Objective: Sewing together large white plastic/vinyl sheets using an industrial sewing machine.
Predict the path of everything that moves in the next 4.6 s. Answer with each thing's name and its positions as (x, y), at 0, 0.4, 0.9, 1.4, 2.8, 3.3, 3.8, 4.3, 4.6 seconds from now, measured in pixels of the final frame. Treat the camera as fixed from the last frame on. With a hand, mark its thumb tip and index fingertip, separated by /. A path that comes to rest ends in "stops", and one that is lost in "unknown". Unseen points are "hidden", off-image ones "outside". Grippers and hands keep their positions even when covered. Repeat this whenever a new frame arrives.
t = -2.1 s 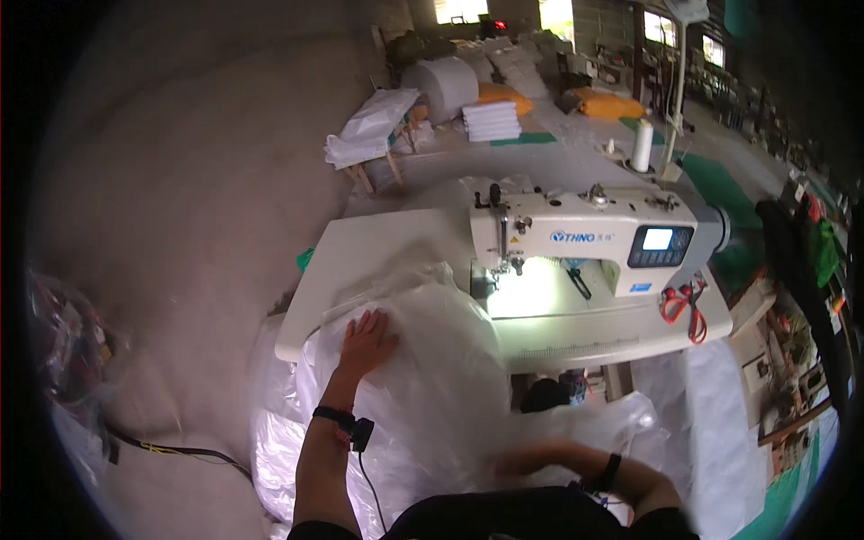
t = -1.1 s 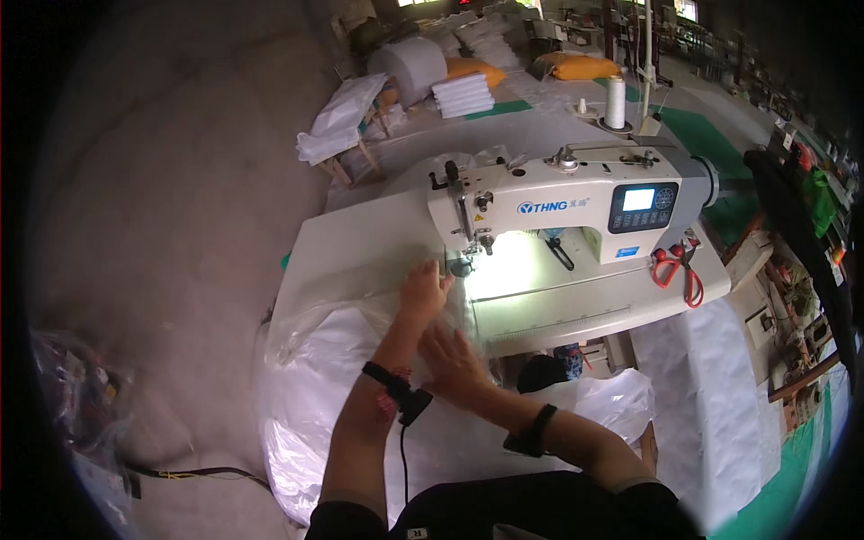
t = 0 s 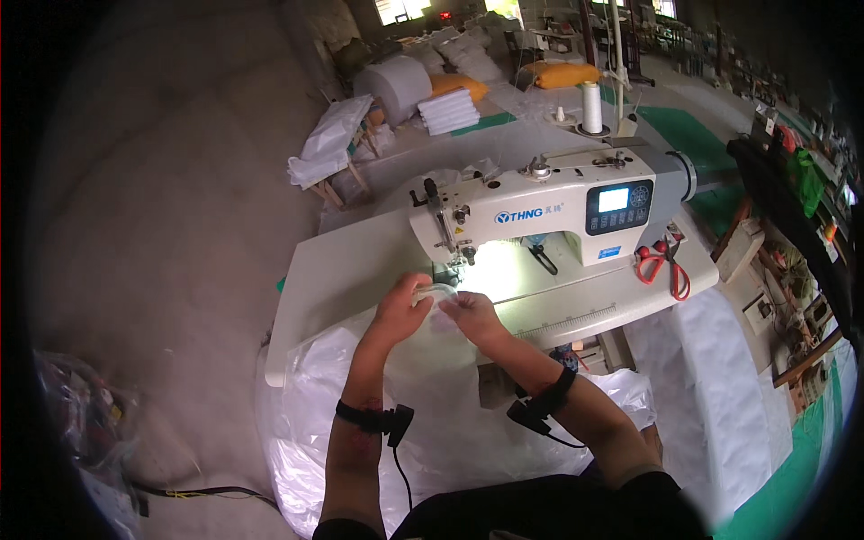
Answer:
large translucent white plastic sheet: (412, 405) (411, 405) (427, 402) (430, 396) (427, 411) (425, 410) (418, 398) (417, 380) (414, 376)
left hand: (432, 295)/(426, 286) (434, 287)/(432, 294) (459, 287)/(457, 299) (455, 290)/(455, 285) (455, 352)/(460, 341) (504, 402)/(496, 402) (404, 363)/(392, 344) (397, 332)/(389, 315) (381, 367)/(378, 353)
right hand: (442, 302)/(443, 312) (441, 301)/(451, 309) (471, 314)/(469, 293) (472, 314)/(471, 314) (486, 338)/(485, 340) (489, 356)/(489, 360) (478, 366)/(479, 338) (468, 321)/(469, 309) (463, 303)/(468, 302)

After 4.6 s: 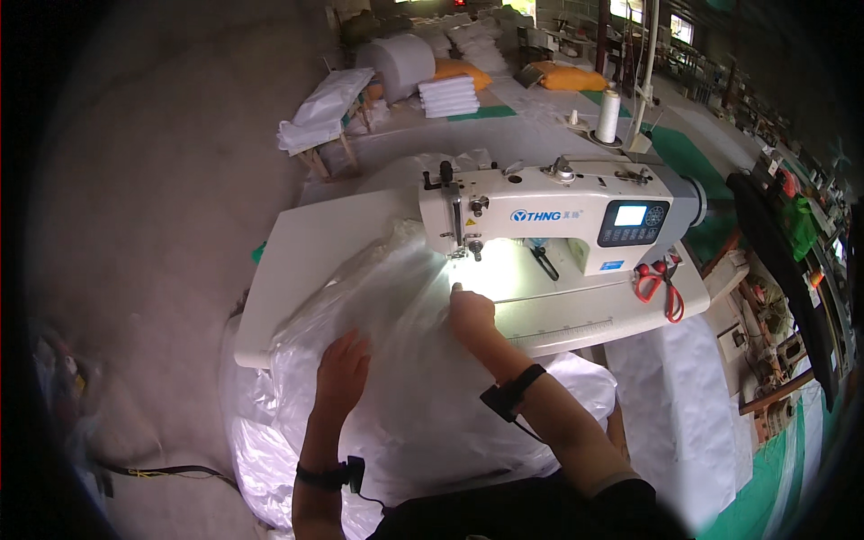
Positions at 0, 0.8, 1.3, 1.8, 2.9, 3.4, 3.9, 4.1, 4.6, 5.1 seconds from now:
large translucent white plastic sheet: (398, 371) (400, 377) (405, 388) (328, 367) (316, 371) (317, 370) (321, 352) stops
left hand: (364, 359)/(362, 343) (398, 477)/(372, 456) (374, 458)/(355, 439) (184, 373)/(169, 358) (393, 399)/(394, 388) (432, 397)/(427, 397) (415, 425)/(416, 421) (402, 420)/(401, 415) (441, 431)/(430, 426) (466, 431)/(464, 429)
right hand: (456, 298)/(460, 297) (565, 463)/(567, 460) (613, 424)/(606, 414) (470, 446)/(459, 436) (433, 391)/(424, 396) (438, 388)/(429, 393) (468, 373)/(472, 343) (467, 350)/(472, 325) (461, 314)/(464, 311) (463, 349)/(471, 329)

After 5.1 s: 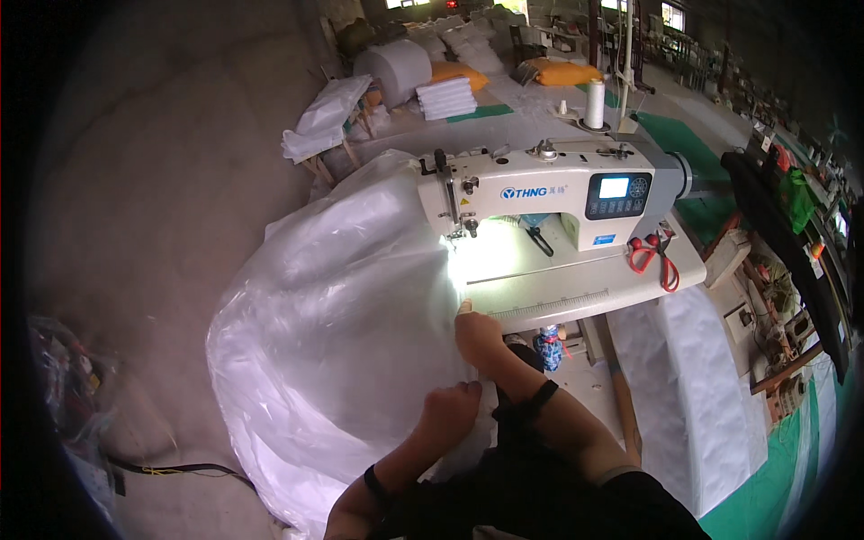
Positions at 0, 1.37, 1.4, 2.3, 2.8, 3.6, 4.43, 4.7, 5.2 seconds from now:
large translucent white plastic sheet: (337, 331) (347, 327) (347, 326) (354, 315) (350, 326) stops
left hand: (471, 401)/(470, 399) (449, 353)/(442, 340) (461, 354)/(455, 341) (391, 320)/(379, 298) (332, 306)/(318, 293) (332, 309)/(319, 296) unknown
right hand: (467, 326)/(474, 307) (475, 338)/(470, 344) (475, 338)/(469, 344) (474, 326)/(476, 333) (460, 307)/(464, 309) (450, 289)/(460, 293) (481, 316)/(481, 321) (462, 287)/(458, 295) (481, 288)/(493, 288)

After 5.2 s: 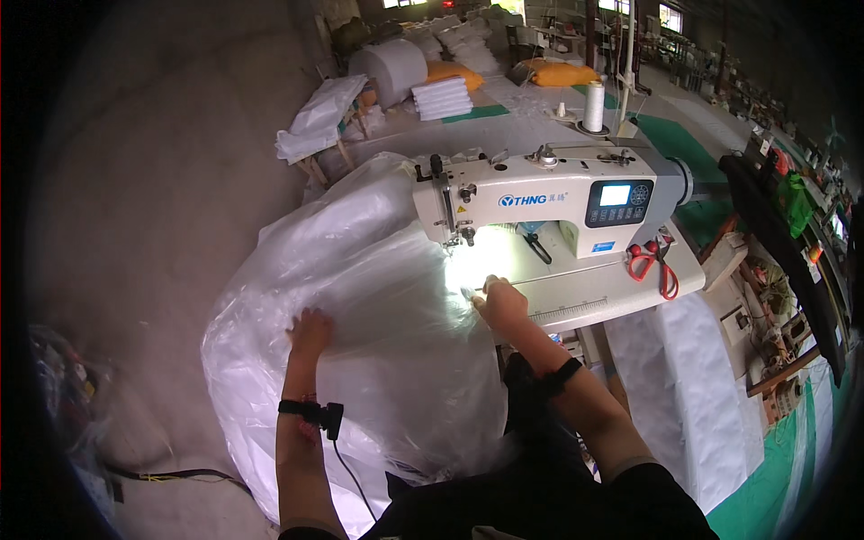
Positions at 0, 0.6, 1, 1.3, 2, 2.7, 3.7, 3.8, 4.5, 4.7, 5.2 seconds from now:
large translucent white plastic sheet: (344, 331) (342, 336) (345, 325) (342, 313) (343, 343) (344, 356) (341, 332) (340, 330) (333, 306) stops
left hand: (328, 318)/(316, 306) (455, 301)/(459, 291) (328, 331)/(313, 316) (327, 298)/(312, 285) (329, 347)/(310, 328) (459, 393)/(452, 384) (292, 430)/(286, 413) (287, 429)/(281, 412) (288, 354)/(287, 337) (291, 345)/(291, 327) (268, 348)/(271, 329)
right hand: (478, 297)/(489, 296) (469, 310)/(472, 306) (460, 302)/(461, 296) (461, 297)/(465, 287) (499, 375)/(489, 378) (498, 390)/(493, 387) (479, 405)/(479, 377) (476, 406)/(474, 376) (472, 324)/(476, 305) (463, 306)/(469, 303) (465, 296)/(464, 299)

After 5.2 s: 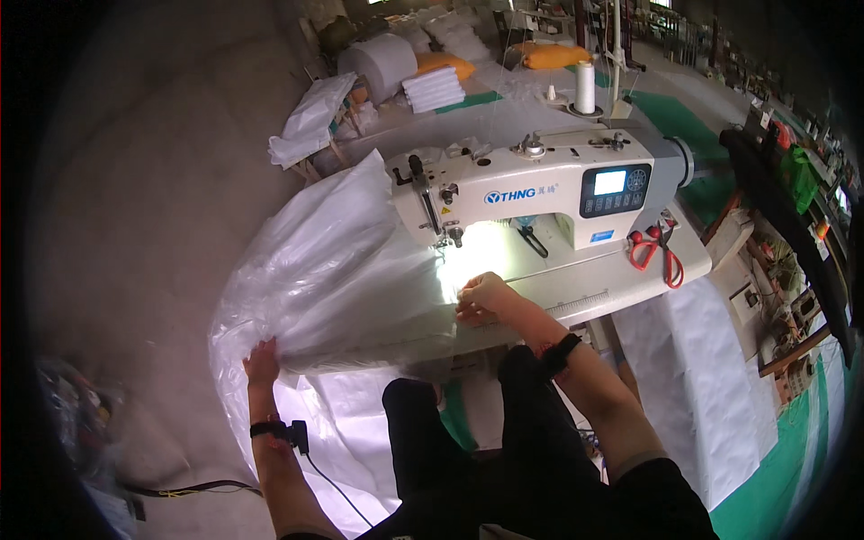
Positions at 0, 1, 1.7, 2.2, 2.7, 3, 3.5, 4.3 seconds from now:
left hand: (271, 360)/(272, 340) (450, 287)/(443, 289) (453, 326)/(449, 304) (453, 302)/(445, 304) (453, 281)/(443, 284) (442, 290)/(444, 282) (462, 324)/(457, 313) (446, 298)/(447, 286)

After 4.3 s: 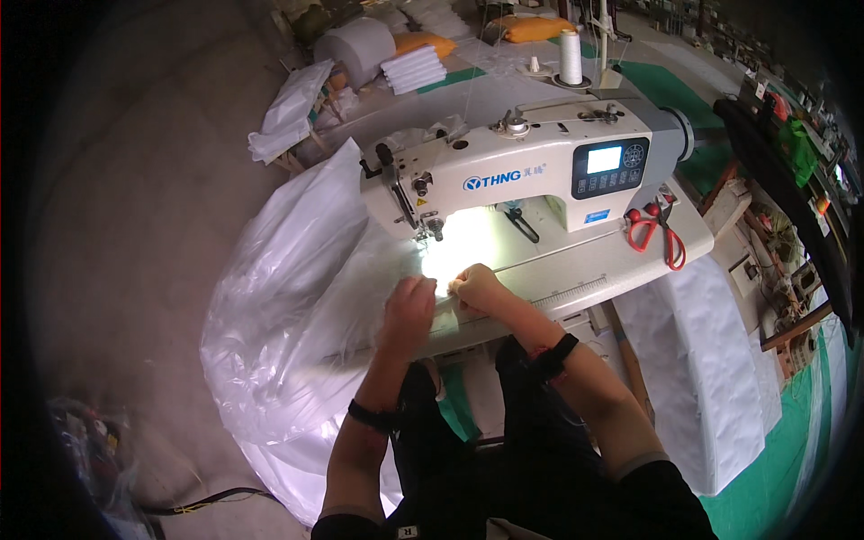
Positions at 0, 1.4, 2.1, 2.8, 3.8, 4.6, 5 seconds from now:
large translucent white plastic sheet: (304, 317) (295, 331) (295, 330) (293, 330) (296, 330) (300, 328) (287, 342)
right hand: (449, 285)/(451, 294) (450, 293)/(457, 285) (455, 292)/(457, 287) (454, 294)/(455, 289) (458, 300)/(458, 292) (458, 289)/(458, 268) (456, 289)/(455, 285)

